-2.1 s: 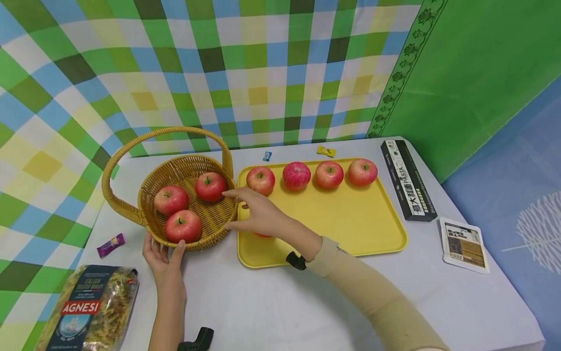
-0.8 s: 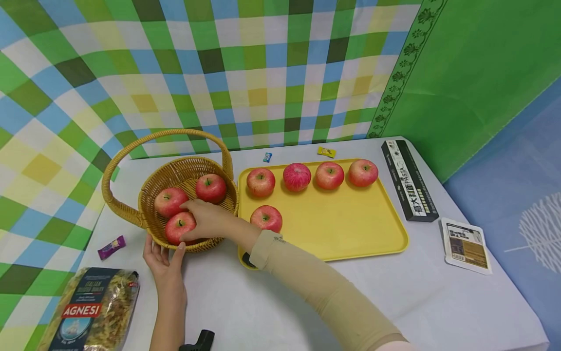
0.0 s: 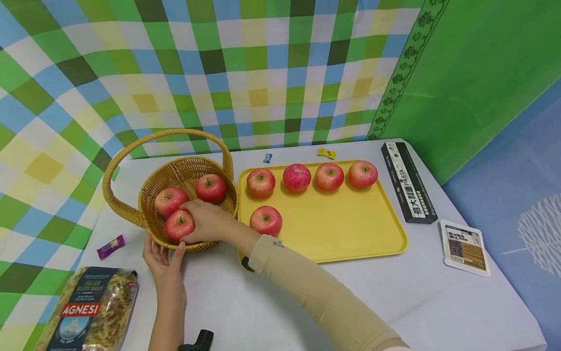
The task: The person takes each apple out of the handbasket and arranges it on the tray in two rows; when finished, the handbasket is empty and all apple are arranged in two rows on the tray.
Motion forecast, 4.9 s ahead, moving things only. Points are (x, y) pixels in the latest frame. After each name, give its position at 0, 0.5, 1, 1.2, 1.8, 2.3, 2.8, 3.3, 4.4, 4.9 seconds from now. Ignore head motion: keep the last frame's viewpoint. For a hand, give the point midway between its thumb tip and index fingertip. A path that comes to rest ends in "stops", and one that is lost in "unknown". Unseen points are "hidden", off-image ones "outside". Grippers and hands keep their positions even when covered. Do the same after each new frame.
red apple: (181, 226) (183, 218) (260, 187) (296, 191) (303, 214) (303, 215) stops
right hand: (183, 224) (186, 216) (266, 189) (302, 192) (308, 213) (308, 214) (292, 202) (230, 206) (205, 189) (206, 192)

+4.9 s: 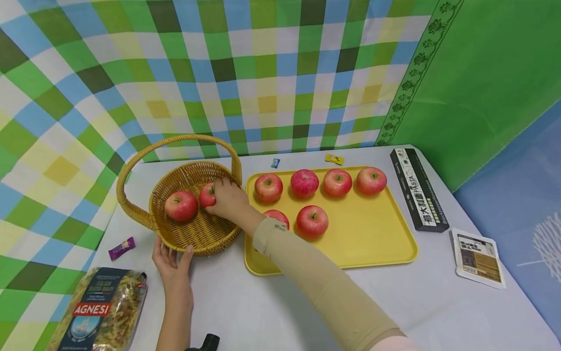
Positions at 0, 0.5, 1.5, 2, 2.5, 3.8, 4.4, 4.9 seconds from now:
red apple: (212, 196) (211, 196) (260, 184) (329, 188) (350, 212) (347, 216) stops
right hand: (215, 196) (214, 197) (263, 183) (333, 188) (354, 211) (353, 204) (300, 203) (227, 213)

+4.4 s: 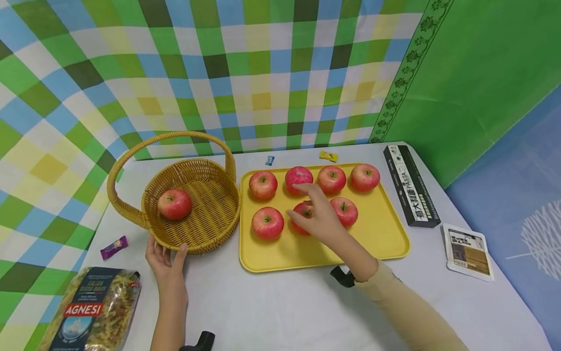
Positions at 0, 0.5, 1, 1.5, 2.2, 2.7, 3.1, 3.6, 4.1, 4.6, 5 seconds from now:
red apple: (174, 204) (174, 204) (174, 204) (174, 204) (172, 204) (172, 203) (171, 203) (174, 201) (186, 193) (241, 190) (306, 190)
right hand: (294, 200) (221, 211) (186, 205) (182, 202) (178, 205) (176, 204) (175, 201) (178, 201) (190, 192) (248, 189) (314, 192)

